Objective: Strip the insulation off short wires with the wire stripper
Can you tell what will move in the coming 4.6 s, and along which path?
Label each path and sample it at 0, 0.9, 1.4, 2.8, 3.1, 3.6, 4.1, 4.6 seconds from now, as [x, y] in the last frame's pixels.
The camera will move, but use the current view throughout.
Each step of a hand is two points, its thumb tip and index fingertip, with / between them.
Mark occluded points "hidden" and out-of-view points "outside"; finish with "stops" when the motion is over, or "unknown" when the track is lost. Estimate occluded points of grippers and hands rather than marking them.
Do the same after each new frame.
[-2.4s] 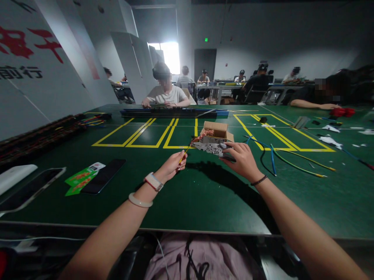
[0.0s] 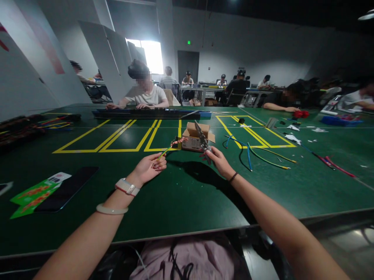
wire stripper with grey handles: [205, 145] [203, 151] [201, 154] [200, 158] [201, 157] [200, 155] stops
short yellow-green wire: [162, 156] [168, 155] [170, 158] stops
left hand: [163, 155]/[161, 157] [170, 156]/[171, 161] stops
right hand: [206, 152]/[202, 152] [210, 158]/[208, 154] [209, 160]/[207, 155] [210, 160]/[204, 152] [210, 159]/[205, 151] [210, 159]/[203, 147] [207, 159]/[206, 158] [207, 158]/[205, 157]

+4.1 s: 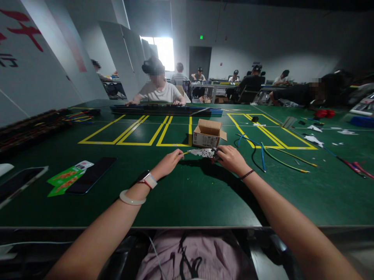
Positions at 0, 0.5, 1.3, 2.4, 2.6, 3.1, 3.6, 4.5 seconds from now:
left hand: [183, 155]/[184, 158] [182, 154]/[183, 157] [183, 156]/[184, 154] [185, 158]/[186, 155] [185, 157]/[185, 156] [182, 157]/[183, 158] [182, 158]/[183, 157] [180, 170]/[186, 158]
right hand: [218, 157]/[217, 156] [218, 155]/[216, 154] [217, 159]/[215, 157] [216, 161]/[223, 162] [215, 162]/[222, 165] [213, 161]/[218, 164] [206, 163]/[204, 162] [164, 197]/[153, 184]

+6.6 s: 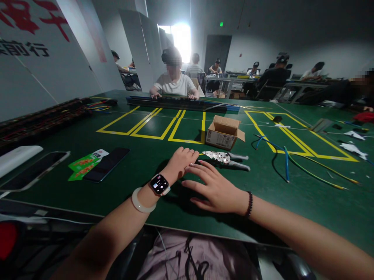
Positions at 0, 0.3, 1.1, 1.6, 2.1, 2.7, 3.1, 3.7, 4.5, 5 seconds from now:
right hand: [193, 202]/[182, 185] [177, 200]/[164, 184] [183, 194]/[174, 177] [184, 193]/[175, 175] [184, 192]/[175, 176] [218, 164]/[219, 154] [231, 168]/[235, 162] [232, 165]/[232, 160] stops

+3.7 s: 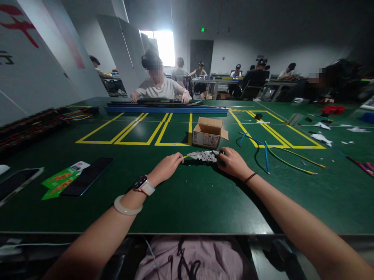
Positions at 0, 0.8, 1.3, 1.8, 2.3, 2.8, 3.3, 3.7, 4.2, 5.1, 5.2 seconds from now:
right hand: [219, 163]/[218, 159] [218, 163]/[217, 159] [218, 163]/[217, 160] [219, 163]/[217, 158] [220, 162]/[217, 157] [217, 164]/[218, 158] [219, 163]/[218, 158] [221, 162]/[217, 154] [220, 162]/[216, 151] [214, 169]/[208, 161] [214, 169]/[208, 161]

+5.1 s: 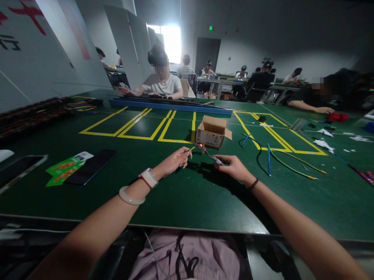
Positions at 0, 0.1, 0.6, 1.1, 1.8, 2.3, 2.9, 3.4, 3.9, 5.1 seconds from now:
short yellow-green wire: [188, 152] [188, 152] [187, 154] [186, 153] [184, 155] [183, 158] stops
left hand: [191, 155]/[191, 157] [191, 155]/[191, 157] [190, 153]/[191, 158] [188, 153]/[190, 159] [188, 153]/[187, 162] [186, 155]/[183, 165] [185, 154]/[181, 163] stops
right hand: [216, 167]/[211, 159] [216, 167]/[211, 160] [220, 163]/[219, 162] [223, 162]/[219, 156] [224, 163]/[220, 160] [222, 164]/[218, 162] [221, 163]/[216, 151] [223, 160]/[215, 155] [223, 160]/[218, 159] [219, 159]/[217, 159]

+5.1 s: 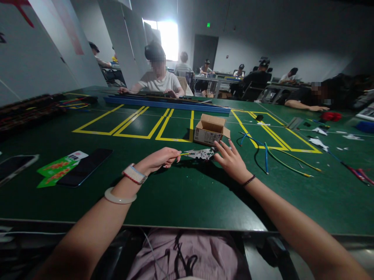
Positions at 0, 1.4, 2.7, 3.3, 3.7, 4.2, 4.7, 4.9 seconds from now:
left hand: [183, 152]/[178, 162] [186, 153]/[183, 163] [188, 154]/[183, 163] [187, 152]/[183, 162] [187, 153]/[184, 162] [189, 154]/[186, 161] stops

